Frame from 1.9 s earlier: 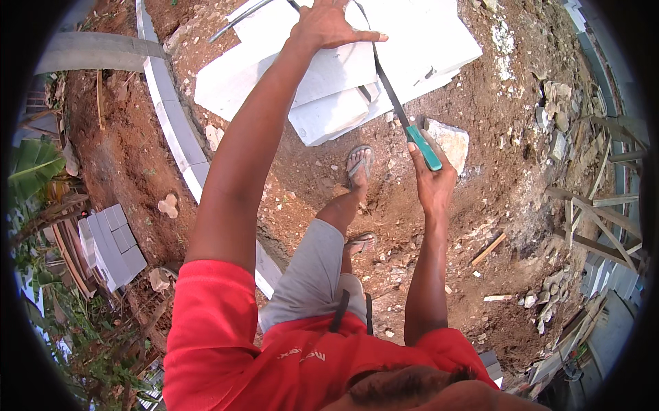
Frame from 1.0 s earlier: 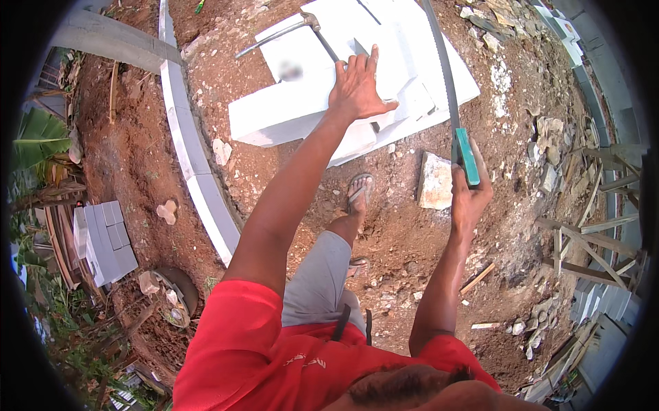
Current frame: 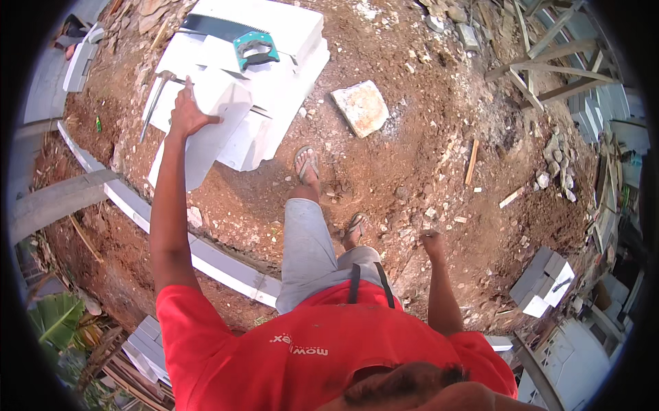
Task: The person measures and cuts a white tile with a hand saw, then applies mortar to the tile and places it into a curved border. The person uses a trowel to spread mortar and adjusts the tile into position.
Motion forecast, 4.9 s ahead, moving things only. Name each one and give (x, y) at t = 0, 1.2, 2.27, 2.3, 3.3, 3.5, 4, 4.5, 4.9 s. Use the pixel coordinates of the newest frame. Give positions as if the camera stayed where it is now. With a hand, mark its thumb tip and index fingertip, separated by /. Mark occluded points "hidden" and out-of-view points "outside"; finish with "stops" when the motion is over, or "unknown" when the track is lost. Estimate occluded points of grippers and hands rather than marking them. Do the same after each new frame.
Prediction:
white concrete block: (204, 136) (481, 334) (501, 337) (502, 338) (520, 357) (522, 355) (533, 350) (534, 340) (529, 334)
left hand: (219, 117)/(188, 78) (482, 361)/(508, 336) (522, 340)/(519, 331) (523, 340)/(519, 333) (535, 358)/(530, 352) (535, 356)/(531, 351) (543, 347)/(539, 343) (542, 340)/(537, 339) (544, 319)/(542, 317)
right hand: (420, 235)/(419, 233) (446, 357)/(465, 335) (499, 353)/(495, 343) (500, 354)/(496, 344) (520, 369)/(516, 365) (522, 366)/(518, 361) (537, 361)/(533, 358) (540, 351)/(535, 348) (536, 337)/(529, 342)

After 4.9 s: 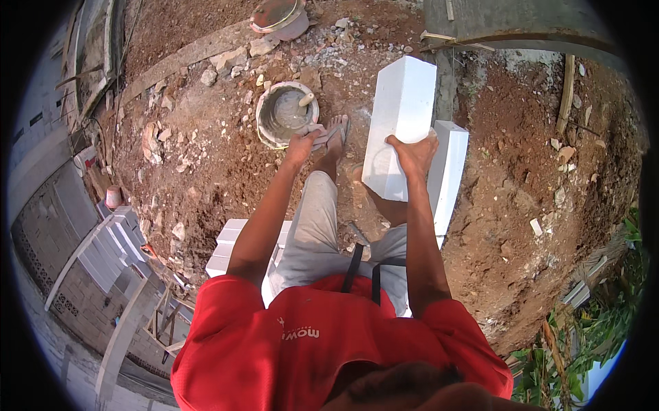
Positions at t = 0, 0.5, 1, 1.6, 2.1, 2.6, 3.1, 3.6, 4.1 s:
white concrete block: (399, 123) (392, 105) (383, 101) stops
mortar bucket with yellow handle: (287, 114) (282, 117) (279, 118) (318, 98) (339, 79) (343, 77) (337, 70) (329, 70) (329, 71)
trowel with wooden handle: (301, 104) (301, 104) (301, 104) (329, 104) (362, 92) (333, 97) (343, 96) (416, 93) (455, 76)
left hand: (318, 131)/(320, 131) (258, 119)/(245, 120) (257, 116)/(255, 114) (307, 86)/(304, 79) (332, 67)/(328, 52) (337, 67)/(337, 55) (325, 55)/(323, 47) (313, 56)/(312, 48) (311, 55)/(311, 47)
right hand: (390, 140)/(424, 131) (380, 117)/(406, 112) (367, 90)/(384, 76) (333, 112)/(343, 113) (363, 103)/(372, 103) (338, 106)/(337, 111) (347, 105)/(348, 112) (419, 110)/(413, 109) (461, 87)/(463, 87)

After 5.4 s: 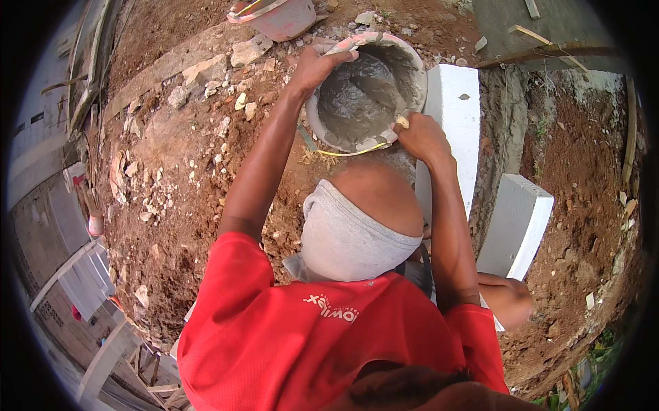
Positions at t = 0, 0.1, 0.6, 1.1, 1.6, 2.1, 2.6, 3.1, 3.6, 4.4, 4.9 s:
white concrete block: (454, 139) (454, 139) (454, 139) (454, 139) (454, 139) (454, 139) (454, 139) (437, 132) (455, 138) (472, 116) (474, 123)
mortar bucket with yellow handle: (366, 92) (366, 94) (363, 89) (358, 88) (352, 86) (355, 87) (358, 86) (331, 72) (329, 61) (332, 57) (317, 53)
trowel with wooden handle: (389, 107) (368, 118) (372, 129) (578, 166) (559, 181) (555, 121) (429, 96) (337, 80) stops
left hand: (356, 56)/(348, 49) (359, 59)/(347, 53) (347, 43)/(340, 46) (329, 35)/(324, 37) (320, 37)/(314, 34) (326, 37)/(320, 37) (341, 37)/(331, 44) (296, 32)/(283, 38) (287, 44)/(280, 54) (332, 17)/(321, 12) (479, 15)/(478, 36)
right hand: (397, 128)/(407, 127) (375, 135)/(385, 134) (388, 151)/(388, 161) (553, 191)/(550, 183) (546, 204)/(548, 200) (548, 141)/(555, 139) (430, 150)/(433, 142) (428, 138)/(471, 130) (456, 152)/(496, 133) (446, 169)/(471, 154) (447, 171)/(472, 157)

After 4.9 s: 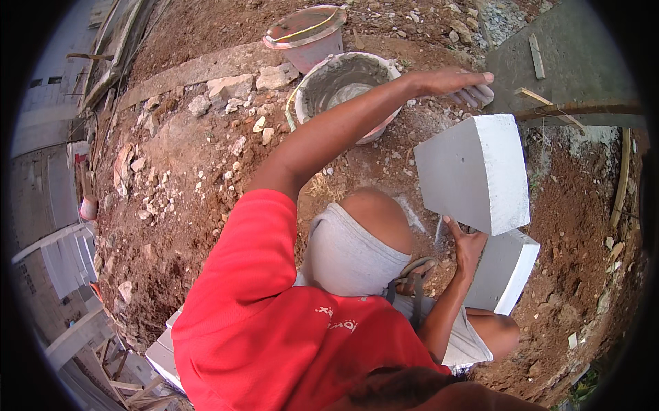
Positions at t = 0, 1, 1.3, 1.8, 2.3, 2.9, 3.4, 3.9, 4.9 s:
mortar bucket with yellow handle: (346, 95) (365, 118) (369, 129) (369, 129) (361, 117) (351, 100) (360, 104) (353, 97) (353, 97)
trowel with wooden handle: (364, 127) (364, 132) (378, 147) (361, 162) (370, 150) (545, 175) (528, 208) (503, 289) (579, 222)
left hand: (493, 79)/(488, 96) (317, 92)/(321, 101) (323, 105)/(329, 113) (322, 105)/(330, 111) (305, 87)/(316, 103) (301, 75)/(299, 91) (379, 66)/(373, 53) (450, 145)/(499, 116) (448, 144)/(490, 122)
right hand: (445, 217)/(469, 206) (368, 147)/(386, 148) (388, 170)/(402, 170) (368, 184)/(376, 176) (385, 194)/(378, 186) (512, 274)/(520, 234) (497, 277)/(521, 255) (468, 318)/(479, 304) (575, 268)/(563, 260)

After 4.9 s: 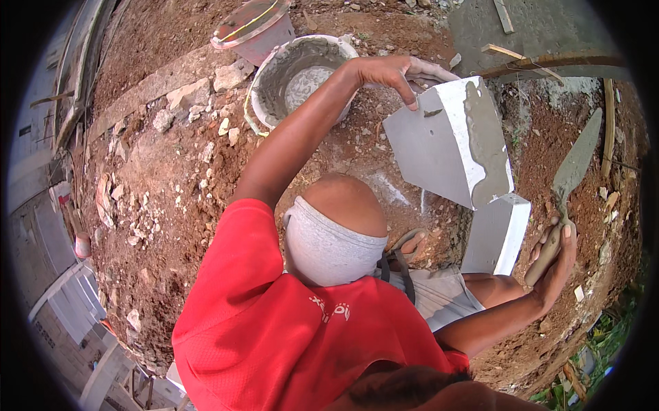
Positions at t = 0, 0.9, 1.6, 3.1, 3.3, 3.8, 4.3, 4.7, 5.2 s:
white concrete block: (449, 144) (449, 141) (449, 141) (452, 139) (451, 145) (451, 134) (459, 136) (267, 132) (206, 192)
mortar bucket with yellow handle: (301, 85) (322, 101) (324, 93) (304, 85) stops
trowel with wooden handle: (568, 180) (340, 104) (354, 135) (516, 235) (497, 195) (440, 204) (460, 220) (450, 78) (334, 75)
left hand: (413, 112)/(455, 82) (268, 72)/(273, 78) (263, 63)/(269, 75) (408, 135)/(428, 109) (408, 147)/(424, 107) (399, 146)/(415, 103) (403, 172)/(408, 111) (251, 190)/(266, 121) (184, 243)/(190, 215)
right hand: (570, 226)/(557, 218) (353, 120)/(357, 115) (370, 166)/(374, 177) (472, 254)/(478, 251) (446, 209)/(458, 199) (427, 192)/(442, 175) (448, 202)/(468, 178) (422, 163)/(424, 91) (351, 83)/(360, 76)

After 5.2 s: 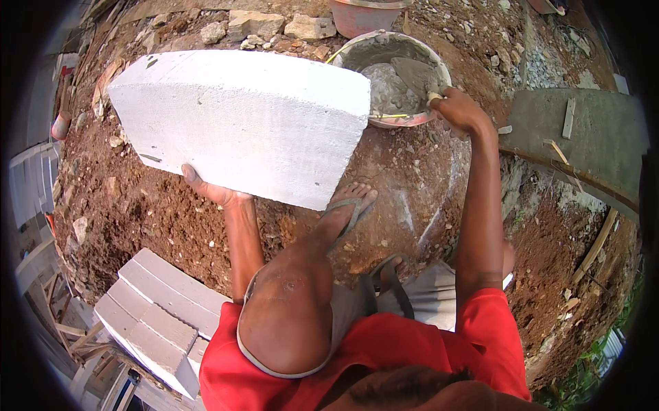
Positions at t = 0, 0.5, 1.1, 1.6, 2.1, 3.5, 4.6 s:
white concrete block: (242, 123) (235, 132) (261, 79) (268, 67) (260, 77) (277, 104) (333, 118)
trowel with wooden handle: (420, 86) (397, 92) (427, 60) (355, 89) (434, 126) (411, 83) (448, 86)
left hand: (188, 168)/(201, 139) (192, 180)/(203, 152) (221, 132)/(235, 110) (238, 126)/(262, 93) (230, 136)/(252, 106) (232, 152)/(250, 127) (266, 143)/(284, 118)
right hand: (433, 103)/(440, 101) (403, 104)/(416, 108) (461, 140)/(450, 108) (357, 171)/(372, 135) (424, 193)/(425, 165) (446, 99)/(440, 97) (443, 101)/(447, 85)

